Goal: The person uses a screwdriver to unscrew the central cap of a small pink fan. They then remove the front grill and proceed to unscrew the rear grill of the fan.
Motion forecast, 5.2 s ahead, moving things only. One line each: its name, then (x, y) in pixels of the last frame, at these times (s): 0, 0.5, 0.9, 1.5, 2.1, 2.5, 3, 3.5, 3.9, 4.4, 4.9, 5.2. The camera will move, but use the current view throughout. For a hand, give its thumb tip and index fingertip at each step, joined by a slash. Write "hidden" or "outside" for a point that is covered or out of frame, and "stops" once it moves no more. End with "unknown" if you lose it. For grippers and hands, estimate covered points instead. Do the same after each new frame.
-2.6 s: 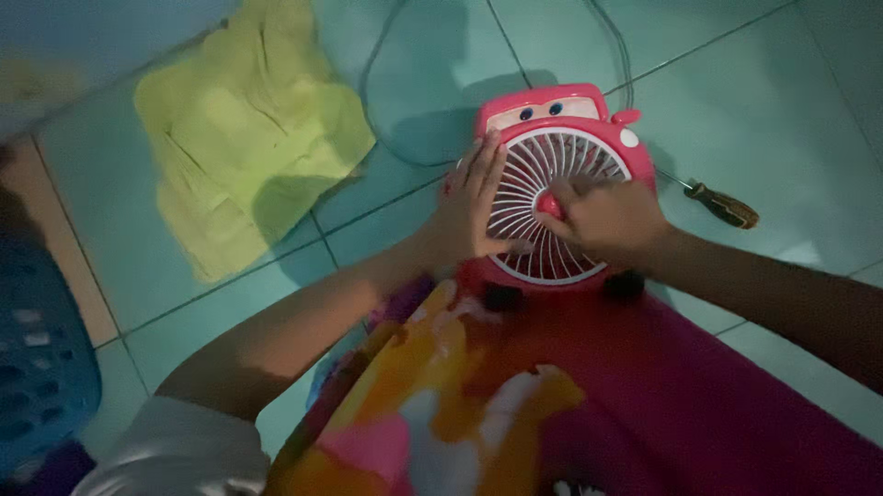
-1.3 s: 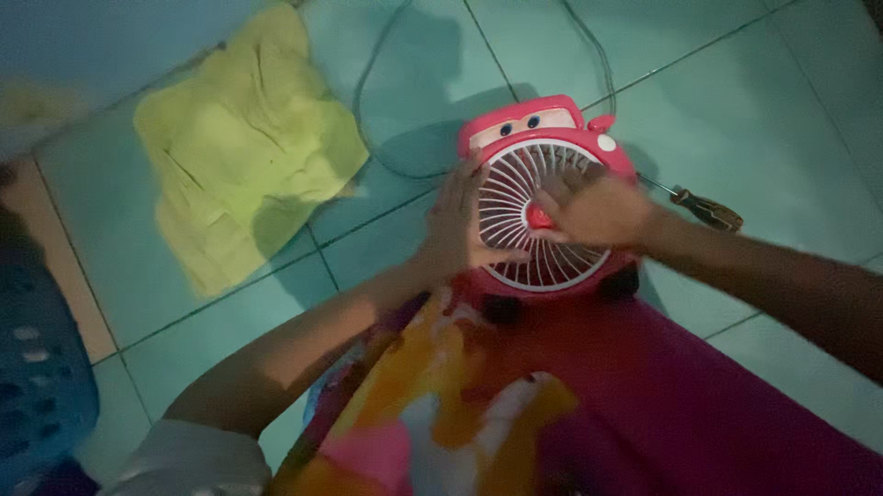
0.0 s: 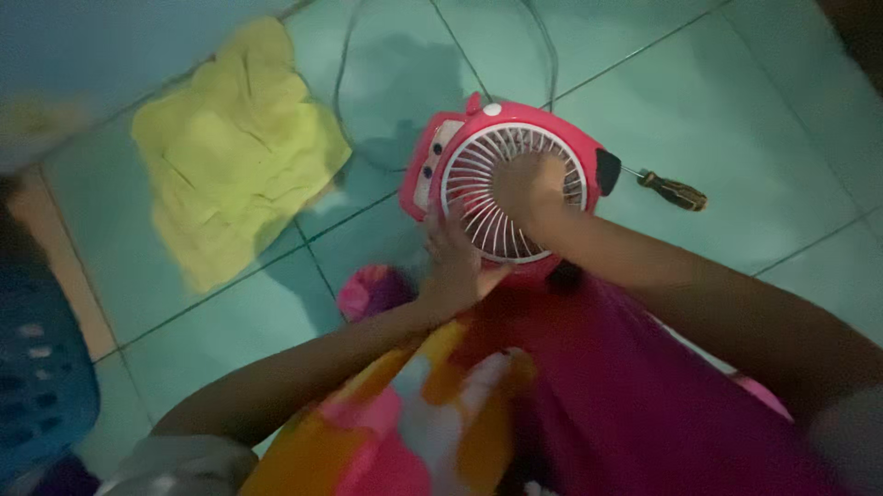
small pink car-shaped fan: (508, 192) (521, 195) (519, 194) (537, 111) (538, 81) (515, 144) (513, 146) (515, 139) stops
black and yellow screwdriver: (664, 187) (664, 187) (664, 187) (664, 187) (664, 187) (664, 187) (664, 187) (664, 187) (664, 187) (664, 187) (647, 194) (619, 194)
tiny metal screw: hidden hidden hidden hidden hidden hidden (582, 204) (591, 195) (562, 195) hidden hidden hidden
left hand: (510, 267)/(452, 200) (444, 151)/(437, 166) (463, 130)/(462, 142) (528, 93)/(527, 54) (514, 129)/(525, 102) (496, 239)/(510, 216) (471, 255)/(510, 225) (504, 233)/(500, 227) (562, 204)/(563, 177) (564, 188)/(561, 186) (531, 178)/(531, 182) (504, 167)/(509, 164)
right hand: (502, 174)/(517, 184) (543, 126)/(570, 112) (571, 155)/(581, 149) (740, 213)/(748, 200) (699, 219)/(701, 212) (723, 192)/(720, 193) (597, 198)/(587, 199) (604, 190)/(599, 194) (574, 197)/(563, 200) (601, 177)/(600, 190) (660, 221)/(668, 213) (636, 213)/(632, 219)

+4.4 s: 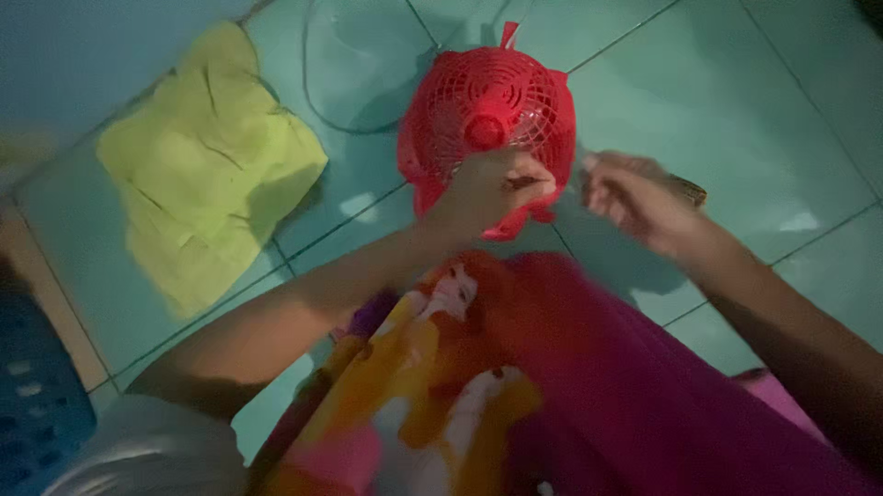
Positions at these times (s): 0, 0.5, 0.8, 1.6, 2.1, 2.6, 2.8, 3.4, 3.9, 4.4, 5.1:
black and yellow screwdriver: (675, 186) (647, 178) (612, 188) (569, 218) (565, 220) (565, 225) (568, 221) (571, 216) (552, 231) (549, 241) (552, 228)
tiny metal screw: hidden hidden hidden (508, 180) (509, 167) hidden hidden hidden (475, 159) (478, 165) (482, 173)
left hand: (549, 190)/(546, 187) (510, 183)/(512, 185) (479, 172)/(486, 167) (491, 179)/(511, 172) (491, 164)/(503, 157) (505, 156)/(522, 145) (514, 145)/(532, 135) (499, 153)/(518, 136) (477, 180)/(492, 148) (484, 201)/(494, 190) (481, 224)/(494, 172)
right hand: (592, 169)/(593, 182) (662, 208)/(672, 196) (633, 208)/(630, 213) (583, 231)/(595, 226) (570, 241)/(566, 239) (556, 251)/(553, 248) (553, 248)/(550, 253) (560, 244)/(560, 251) (575, 232)/(566, 252) (546, 280)/(559, 274) (551, 265)/(566, 259)

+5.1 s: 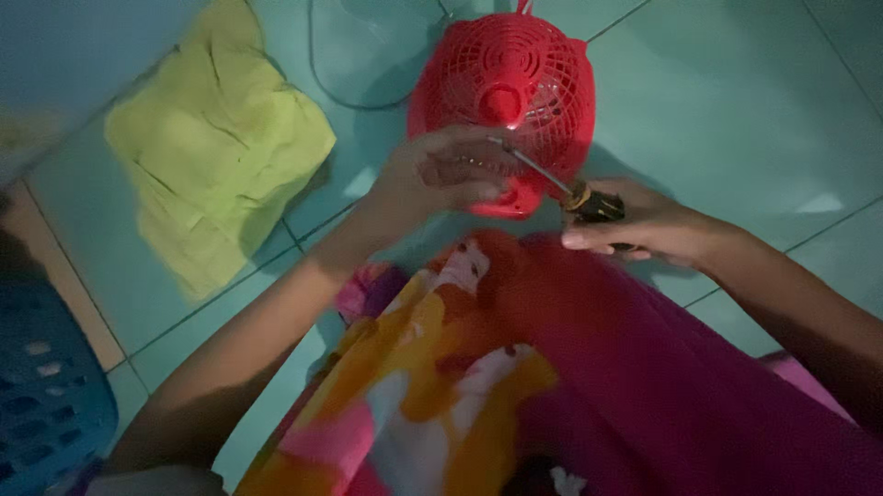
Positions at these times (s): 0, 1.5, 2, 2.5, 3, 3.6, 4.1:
black and yellow screwdriver: (573, 194) (571, 207) (591, 198) (629, 167) (697, 153) (654, 136) (637, 135)
tiny metal screw: (494, 141) (488, 186) (501, 193) (565, 194) (611, 194) (580, 183) (578, 187)
left hand: (493, 196)/(507, 139) (482, 195)/(488, 177) (492, 205)/(497, 185) (474, 219)/(482, 175) (482, 195)/(470, 195) (498, 154)/(492, 153) (504, 127)/(529, 91)
right hand: (566, 240)/(581, 234) (565, 244)/(593, 229) (603, 217)/(636, 195) (638, 188)/(653, 157) (708, 161)/(720, 130) (662, 152)/(669, 115) (639, 152)/(649, 116)

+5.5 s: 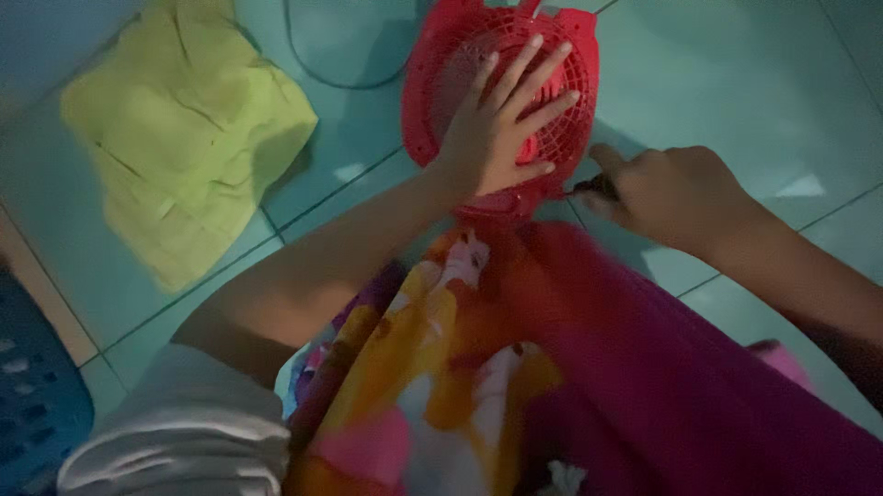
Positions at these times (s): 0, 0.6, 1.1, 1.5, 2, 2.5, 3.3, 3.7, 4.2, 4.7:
small pink car-shaped fan: (499, 107) (504, 100) (502, 108) (498, 108) (495, 110) (497, 103) (467, 95) (463, 96) stops
black and yellow screwdriver: (593, 187) (605, 194) (614, 169) (617, 169) (609, 179) (607, 181) (607, 119) (589, 139) (602, 115) (607, 115)
left hand: (555, 169)/(580, 97) (532, 169)/(588, 108) (542, 171)/(590, 96) (545, 186)/(589, 96) (545, 190)/(585, 95) (519, 185)/(595, 105) (499, 168)/(562, 61) (527, 152)/(556, 69) (531, 153)/(552, 69) (529, 149)/(556, 62)
right hand: (593, 208)/(611, 164) (606, 202)/(649, 201) (624, 180)/(651, 159) (639, 188)/(656, 141) (616, 190)/(655, 166) (620, 194)/(637, 167) (617, 126)/(647, 101) (598, 155)/(609, 126) (595, 96)/(629, 119) (629, 122)/(629, 86)

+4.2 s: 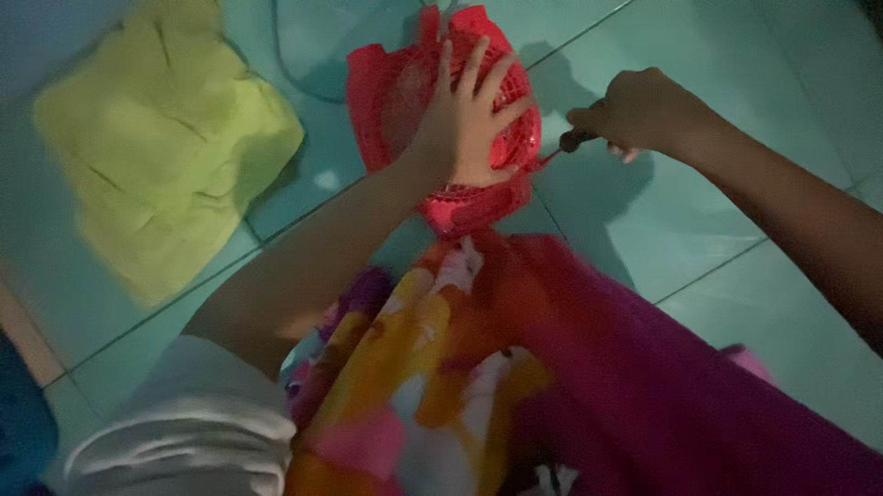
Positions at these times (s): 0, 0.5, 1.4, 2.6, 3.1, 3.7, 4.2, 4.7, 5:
black and yellow screwdriver: (578, 136) (583, 137) (580, 144) (600, 142) (583, 148) (581, 156) (580, 150) (571, 156) (585, 143)
right hand: (571, 119)/(603, 141) (603, 143)/(602, 111) (591, 154)/(607, 128) (622, 131)/(630, 116) (597, 155)/(608, 133) (603, 161)/(597, 136) (577, 133)/(631, 169) (587, 167)/(596, 140) (581, 143)/(627, 136)

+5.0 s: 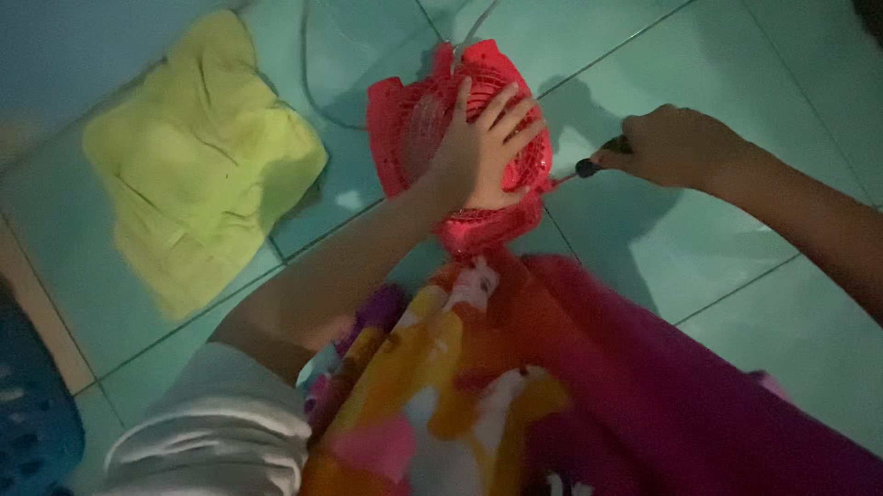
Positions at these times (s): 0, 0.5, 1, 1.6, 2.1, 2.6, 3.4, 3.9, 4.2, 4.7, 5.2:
black and yellow screwdriver: (596, 163) (593, 170) (605, 163) (590, 172) (602, 170) (594, 165) (591, 170) (600, 179) (601, 181) (580, 188) (590, 199)
right hand: (592, 163)/(637, 156) (602, 180)/(607, 145) (606, 165)/(654, 174) (614, 183)/(615, 156) (613, 170)/(658, 174) (611, 175)/(631, 155) (604, 185)/(631, 168) (622, 199)/(632, 164) (629, 195)/(648, 183) (611, 199)/(603, 174) (593, 214)/(636, 219)

